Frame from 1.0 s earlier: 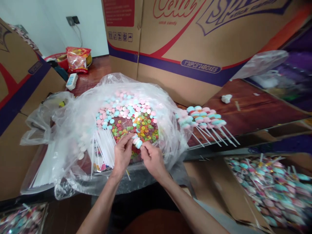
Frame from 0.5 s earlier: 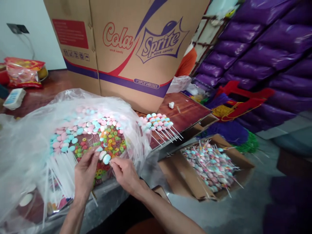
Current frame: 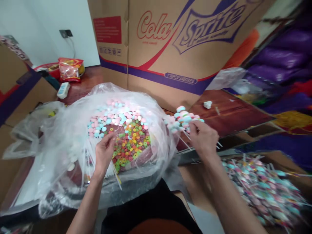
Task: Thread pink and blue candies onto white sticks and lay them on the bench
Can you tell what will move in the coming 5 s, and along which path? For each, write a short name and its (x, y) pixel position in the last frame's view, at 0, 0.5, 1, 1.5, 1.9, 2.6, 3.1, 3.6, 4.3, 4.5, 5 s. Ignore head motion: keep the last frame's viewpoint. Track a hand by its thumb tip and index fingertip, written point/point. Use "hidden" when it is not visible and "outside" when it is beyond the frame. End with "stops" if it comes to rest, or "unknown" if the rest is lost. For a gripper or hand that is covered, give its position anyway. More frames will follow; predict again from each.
white candy stick: hidden hidden (105, 149) (131, 149) (126, 150) (129, 148) (128, 147) (126, 144) (123, 148) (122, 148) (137, 144)
pink and white candy: hidden hidden hidden hidden hidden hidden (117, 130) (116, 134) (118, 140) (117, 142) (136, 143)
left hand: (116, 137)/(116, 134) (100, 139)/(102, 139) (100, 136)/(103, 135) (115, 126)/(118, 121) (115, 125)/(118, 123) (115, 129)/(118, 125) (116, 134)/(120, 132) (118, 136)/(117, 131) (117, 141)/(119, 137) (116, 144)/(118, 139) (129, 143)/(133, 138)
right hand: (188, 125)/(186, 129) (113, 160)/(110, 162) (112, 157)/(108, 155) (144, 151)/(140, 155) (134, 155)/(132, 156) (137, 153)/(135, 157) (136, 152)/(136, 158) (132, 150)/(132, 156) (128, 152)/(124, 156) (126, 152)/(122, 156) (139, 148)/(137, 152)

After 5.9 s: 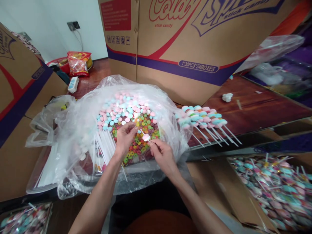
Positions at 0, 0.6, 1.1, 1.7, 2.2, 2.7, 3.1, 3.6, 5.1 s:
white candy stick: (147, 138) (142, 140) (140, 142) (138, 144) (146, 136) (143, 137) (142, 137) (143, 138) (136, 142)
pink and white candy: (146, 137) (141, 138) (139, 141) (137, 142) (146, 134) (143, 136) (142, 137) (142, 137) (135, 141)
orange gummy ring: (136, 128) (135, 132) (133, 134) (134, 139) (144, 131) (141, 133) (140, 134) (140, 134) (133, 138)
left hand: (139, 127)/(138, 125) (137, 134)/(135, 130) (132, 132)/(131, 128) (135, 137)/(133, 133) (130, 124)/(132, 123) (124, 121)/(125, 118) (122, 121)/(125, 119) (123, 123)/(126, 121) (128, 137)/(130, 131)
right hand: (150, 143)/(149, 148) (145, 144)/(142, 147) (143, 147)/(141, 150) (141, 147)/(139, 153) (148, 140)/(147, 146) (147, 142)/(145, 147) (146, 142)/(145, 148) (146, 142)/(144, 147) (140, 146)/(139, 151)

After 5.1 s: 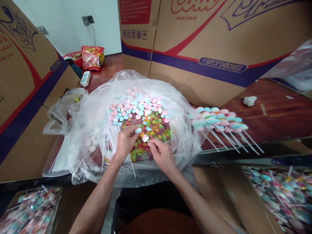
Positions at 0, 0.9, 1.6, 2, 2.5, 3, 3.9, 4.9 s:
white candy stick: (146, 139) (149, 138) (162, 135) (153, 138) (151, 138) (148, 141) (151, 136) (150, 138)
pink and white candy: (145, 138) (148, 137) (162, 136) (153, 138) (151, 139) (148, 141) (152, 138) (151, 138)
blue and white candy: (138, 131) (147, 132) (159, 130) (148, 132) (147, 132) (143, 136) (149, 132) (147, 133)
orange gummy ring: (143, 135) hidden (160, 133) (151, 135) (149, 135) (146, 139) (150, 135) (149, 136)
yellow-orange gummy ring: hidden hidden hidden (143, 127) (137, 127) (140, 132) (147, 129) (145, 131)
left hand: (138, 133)/(140, 128) (146, 136)/(148, 130) (150, 124)/(152, 121) (143, 126)/(141, 124) (139, 126)/(139, 126) (143, 130)/(142, 132) (136, 116)/(140, 115) (139, 113)/(143, 111)
right hand: (150, 143)/(148, 148) (151, 139)/(150, 147) (164, 140)/(163, 147) (156, 142)/(155, 148) (154, 143)/(153, 148) (151, 144)/(150, 149) (155, 142)/(153, 148) (153, 142)/(151, 147)

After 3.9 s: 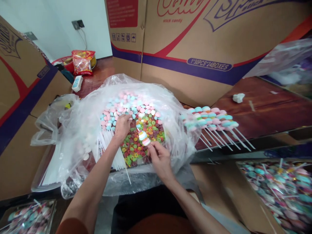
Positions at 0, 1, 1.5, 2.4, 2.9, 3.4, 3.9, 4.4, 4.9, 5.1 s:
white candy stick: (145, 140) (144, 142) (145, 142) (142, 144) (142, 144) (141, 144) (139, 142) (150, 142) (222, 118) (214, 114)
pink and white candy: (146, 142) (145, 142) (145, 142) (143, 144) (143, 144) (141, 143) (140, 142) (152, 144) hidden hidden
pastel round candy: hidden hidden (133, 119) (131, 130) (134, 133) (137, 134) (133, 133) (140, 135) hidden hidden
left hand: (130, 120)/(134, 119) (132, 116)/(137, 114) (133, 121)/(134, 116) (133, 132)/(133, 126) (133, 135)/(136, 131) (135, 135)/(139, 131) (133, 136)/(134, 129) (131, 136)/(131, 131) (115, 138)/(115, 134) (109, 139)/(110, 135)
right hand: (149, 146)/(148, 152) (148, 147)/(145, 151) (148, 146)/(146, 151) (145, 147)/(144, 152) (145, 147)/(144, 152) (143, 146)/(142, 151) (144, 147)/(141, 151) (161, 148)/(155, 151) (220, 123)/(220, 123) (174, 140)/(169, 137)

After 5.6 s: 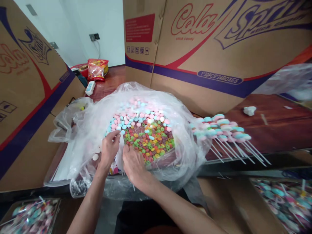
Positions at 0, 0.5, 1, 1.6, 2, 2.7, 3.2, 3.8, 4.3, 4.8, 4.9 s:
white candy stick: hidden (128, 145) (141, 139) (152, 142) (154, 139) (145, 147) (145, 150) (156, 147) stops
blue and white candy: hidden hidden hidden (142, 137) (143, 137) (138, 137) (140, 143) (155, 146) stops
left hand: (119, 134)/(121, 131) (127, 127)/(129, 124) (128, 125)/(131, 125) (141, 140)/(143, 139) (144, 139)/(143, 137) (140, 140)/(139, 135) (141, 145)/(143, 141) (144, 136)/(149, 138) (140, 135)/(144, 136) (143, 140)/(147, 140) (144, 138)/(145, 137)
right hand: (129, 153)/(124, 151) (134, 151)/(129, 150) (145, 148)/(146, 152) (153, 150)/(154, 151) (156, 148)/(151, 148) (151, 154)/(145, 155) (146, 152)/(144, 158) (157, 151)/(157, 157) stops

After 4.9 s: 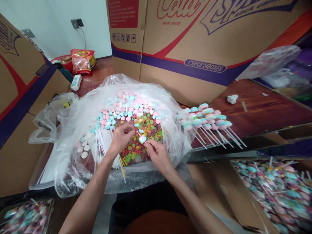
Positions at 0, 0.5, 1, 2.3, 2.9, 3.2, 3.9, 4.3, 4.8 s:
white candy stick: (143, 140) (141, 141) (139, 143) (150, 134) (149, 135) (149, 136) (148, 136) stops
blue and white candy: (142, 139) (139, 139) (138, 141) (151, 136) (150, 136) (150, 136) (148, 137) stops
pastel round candy: hidden hidden hidden hidden hidden hidden hidden (126, 127) (134, 128)
red gummy ring: (135, 131) (133, 133) (133, 136) (149, 132) (148, 133) (148, 133) (146, 134) stops
left hand: (135, 132)/(136, 131) (132, 132)/(132, 131) (134, 133)/(135, 133) (141, 131)/(144, 128) (125, 120)/(129, 118) (130, 119)/(131, 119) (132, 128)/(131, 131) (129, 128)/(129, 125) (134, 129)/(137, 125)
right hand: (146, 143)/(146, 151) (143, 145)/(142, 151) (142, 145)/(140, 149) (150, 139)/(151, 148) (151, 140)/(152, 148) (151, 141)/(151, 149) (150, 141)/(150, 149) stops

